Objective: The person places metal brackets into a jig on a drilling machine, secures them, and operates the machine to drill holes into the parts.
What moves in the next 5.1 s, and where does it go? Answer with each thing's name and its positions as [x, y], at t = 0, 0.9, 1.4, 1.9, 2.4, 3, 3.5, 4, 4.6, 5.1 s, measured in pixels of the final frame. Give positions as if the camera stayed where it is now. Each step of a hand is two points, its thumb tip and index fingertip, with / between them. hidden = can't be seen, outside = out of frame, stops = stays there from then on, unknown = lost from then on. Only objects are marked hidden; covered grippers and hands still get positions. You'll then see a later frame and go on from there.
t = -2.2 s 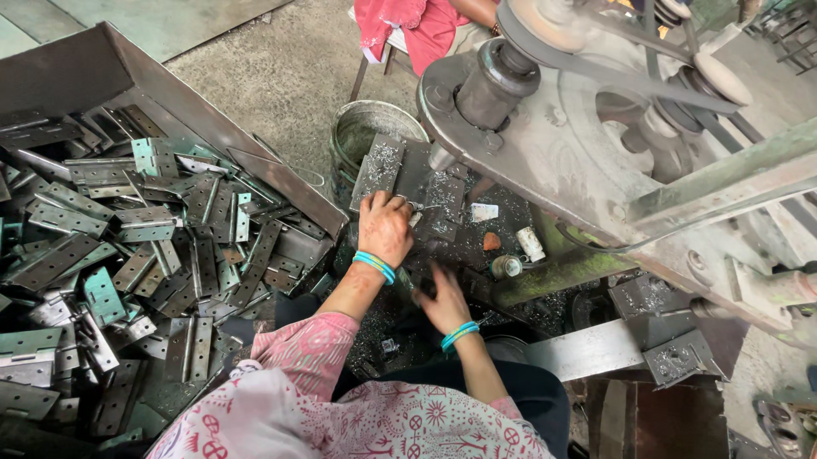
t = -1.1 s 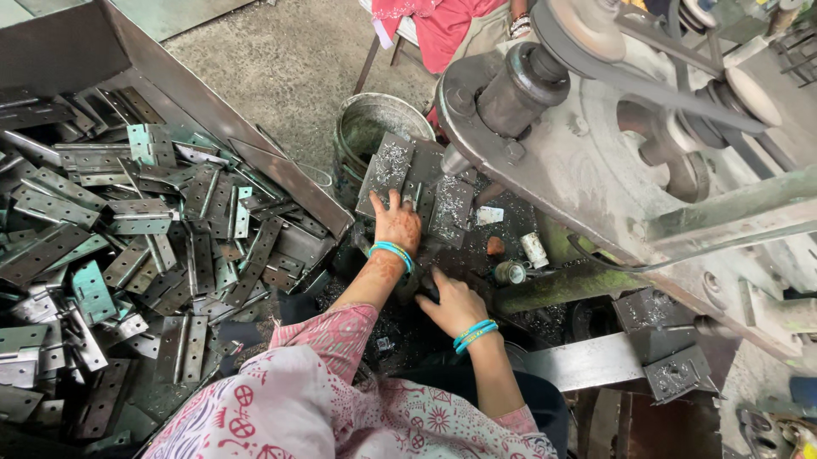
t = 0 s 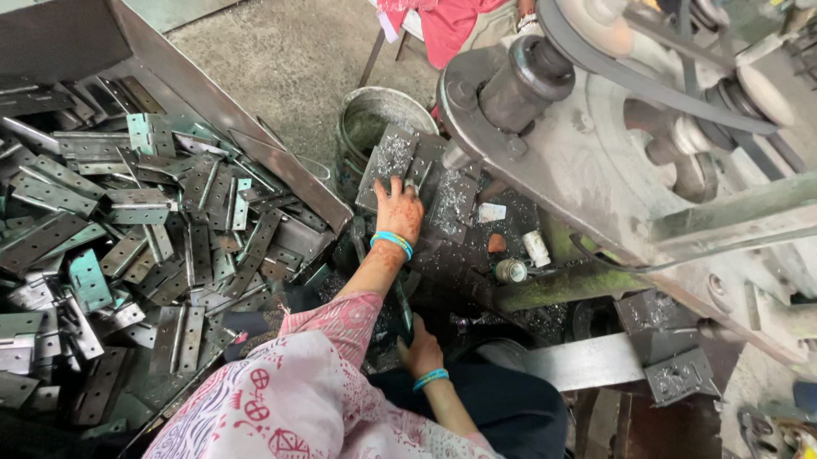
machine lever handle: [402, 305] [408, 289] [409, 295] [408, 276] [410, 277] [411, 276] [407, 276] [412, 279] [402, 299] [404, 293]
steel hinge bracket: [416, 177] [419, 164] [395, 181] hidden hidden hidden hidden hidden hidden hidden
dark steel hinge bracket: hidden hidden hidden hidden [270, 261] [260, 241] [353, 216] [409, 202] [411, 186] [418, 177]
left hand: [410, 213]/[409, 204] [417, 205]/[413, 194] [402, 211]/[399, 200] [269, 252]/[263, 240] [268, 249]/[253, 228] [251, 239]/[248, 221] [328, 212]/[325, 186] [408, 226]/[402, 215] [411, 216]/[408, 209] [413, 206]/[411, 201]
right hand: [396, 344]/[412, 315] [412, 324]/[426, 298] [403, 329]/[417, 303] [415, 317]/[428, 293] [414, 316]/[427, 291] [416, 316]/[429, 291] [412, 318]/[426, 295] [411, 320]/[425, 295] [397, 333]/[414, 303] [404, 334]/[420, 303]

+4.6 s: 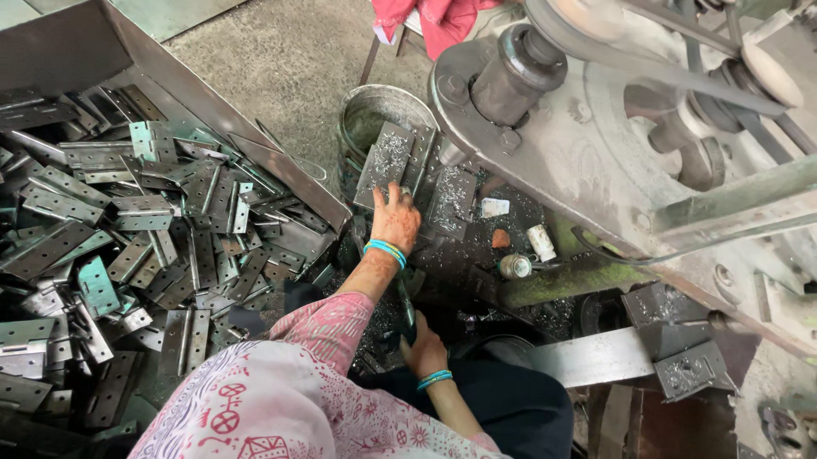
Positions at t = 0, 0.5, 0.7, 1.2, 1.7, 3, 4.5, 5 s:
machine lever handle: [405, 302] [407, 296] [407, 302] [404, 306] [411, 297] [409, 288] [412, 282] [406, 297]
dark steel hinge bracket: [410, 189] [416, 180] [417, 179] [420, 169] [424, 165] [416, 201] [414, 197] [416, 188]
left hand: [410, 219]/[408, 212] [412, 209]/[411, 204] [410, 208]/[410, 199] [413, 198]/[411, 186] [422, 200]/[416, 190] [402, 234]/[405, 218] [407, 225]/[405, 216] [409, 217]/[407, 209]
right hand: [400, 336]/[417, 306] [406, 337]/[422, 305] [401, 341]/[418, 311] [399, 343]/[416, 312] [411, 339]/[426, 307] [414, 327]/[428, 304] [420, 302]/[431, 275] [404, 339]/[420, 305]

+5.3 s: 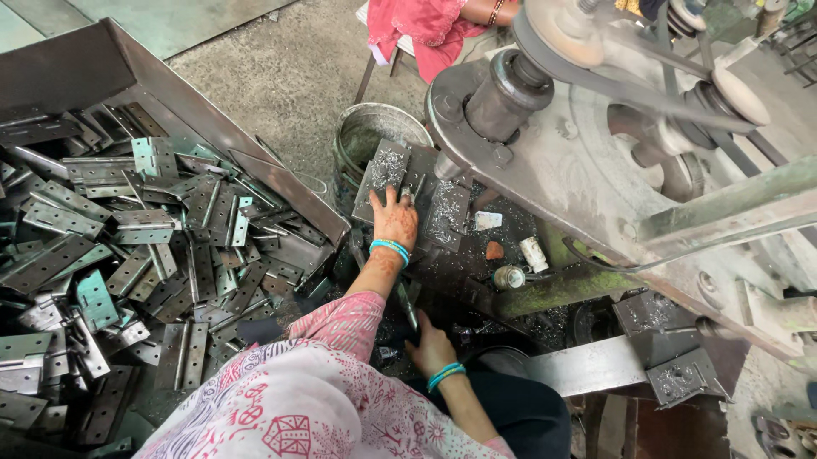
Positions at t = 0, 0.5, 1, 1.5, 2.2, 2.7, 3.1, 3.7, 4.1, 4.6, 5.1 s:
dark steel hinge bracket: [415, 191] [413, 181] [409, 184] [412, 180] [409, 179] [412, 172] [411, 176] [410, 172] [410, 173] [406, 180] hidden
left hand: [409, 216]/[407, 207] [409, 204]/[405, 199] [404, 222]/[401, 212] [408, 220]/[404, 209] [408, 214]/[403, 198] [411, 210]/[404, 196] [408, 211]/[402, 198] [409, 209]/[404, 196] [409, 209]/[401, 198] [408, 209]/[402, 192] [231, 264]/[221, 229]
right hand: [409, 345]/[422, 311] [410, 337]/[421, 307] [405, 339]/[417, 308] [404, 343]/[418, 312] [403, 343]/[415, 311] [402, 343]/[416, 314] [405, 339]/[417, 307] [406, 341]/[417, 309] [405, 341]/[417, 309] [395, 345]/[410, 314] [400, 326]/[413, 301]

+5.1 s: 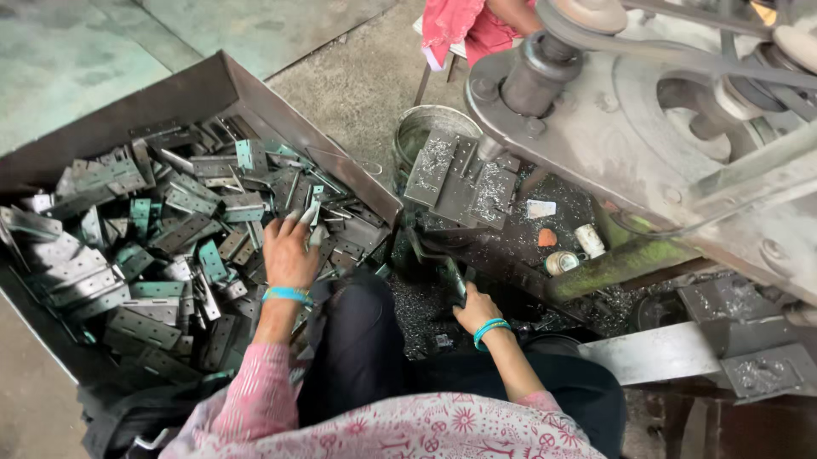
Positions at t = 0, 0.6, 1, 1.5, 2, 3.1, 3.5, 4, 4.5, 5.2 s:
grey steel hinge bracket: hidden hidden hidden hidden hidden hidden hidden [284, 252] [449, 203] [447, 209]
left hand: [316, 237]/[310, 210] [375, 329]/[374, 303] [399, 322]/[405, 301] [373, 316]/[369, 299] [412, 259]/[416, 249] [384, 297]/[380, 289] [348, 266]/[344, 241] [292, 267]/[282, 252] [426, 225]/[443, 205] [441, 228]/[440, 211]
right hand: [455, 309]/[468, 289] [468, 335]/[464, 330] [442, 360]/[443, 340] [464, 351]/[466, 332] [481, 349]/[481, 334] [486, 357]/[483, 341] [497, 345]/[490, 333] [483, 304]/[489, 282] [465, 302]/[468, 278] [461, 298]/[474, 276]

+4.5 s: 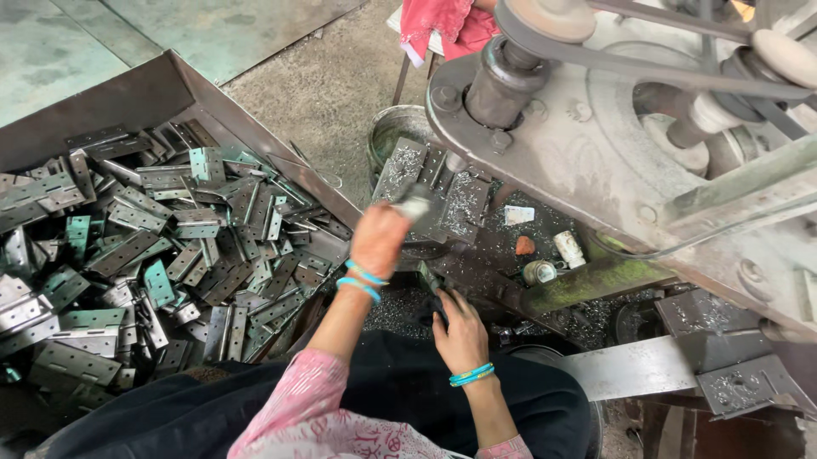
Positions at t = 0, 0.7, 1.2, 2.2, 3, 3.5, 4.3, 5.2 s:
machine lever handle: [428, 275] [425, 273] [418, 305] [421, 292] [420, 290] [417, 301] [416, 291] [416, 273]
grey steel hinge bracket: [419, 207] [419, 209] [423, 201] [430, 174] [431, 168] [433, 169] [413, 226] [467, 208]
left hand: [394, 231]/[412, 210] [413, 230]/[412, 212] [418, 231]/[417, 214] [423, 203]/[424, 191] [424, 200]/[425, 191] [426, 196]/[427, 185] [403, 257]/[404, 244] [436, 209]/[431, 193]
right hand: [436, 313]/[440, 288] [432, 308]/[446, 284] [418, 340]/[435, 325] [422, 326]/[439, 306] [423, 326]/[438, 304] [420, 335]/[436, 310] [425, 321]/[440, 305] [478, 219]/[487, 210]

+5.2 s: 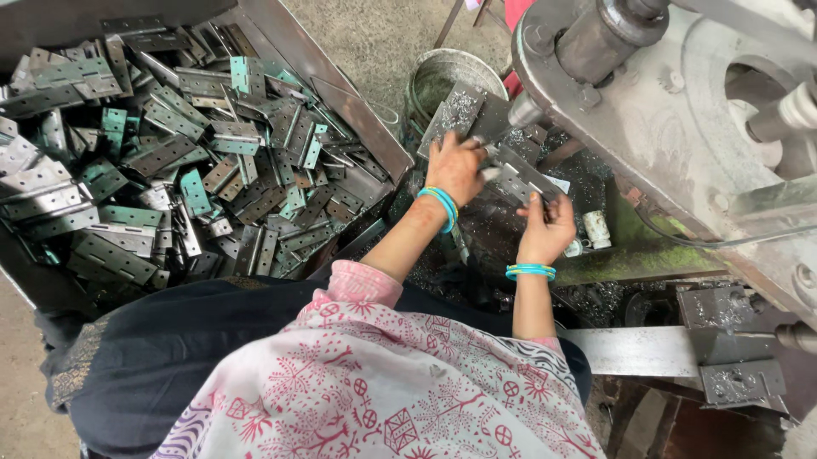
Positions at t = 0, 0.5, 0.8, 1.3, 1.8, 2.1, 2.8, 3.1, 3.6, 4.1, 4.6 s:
machine lever handle: [461, 247] [461, 247] [461, 247] [452, 248] [453, 243] [447, 253] [452, 241] [448, 252] [452, 253] [453, 242] [447, 234]
grey steel hinge bracket: [522, 180] [487, 161] [462, 178] [468, 154] [468, 153] [471, 149] [475, 140] [481, 129] [483, 127] [394, 168] hidden
left hand: [489, 176]/[486, 157] [466, 193]/[471, 163] [453, 201]/[455, 187] [461, 177]/[460, 166] [461, 178]/[460, 168] [461, 182]/[460, 172] [463, 171]/[466, 152] [469, 164]/[469, 151] [475, 158]/[475, 145] [405, 184]/[403, 159] [309, 211]/[295, 193]
right hand: [532, 193]/[544, 185] [461, 201]/[471, 181] [463, 256]/[477, 229] [448, 285]/[469, 260] [453, 277]/[469, 266] [439, 290]/[457, 274] [451, 280]/[468, 261] [443, 286]/[461, 267] [447, 283]/[466, 262] [455, 281]/[474, 262] [454, 274]/[467, 253]

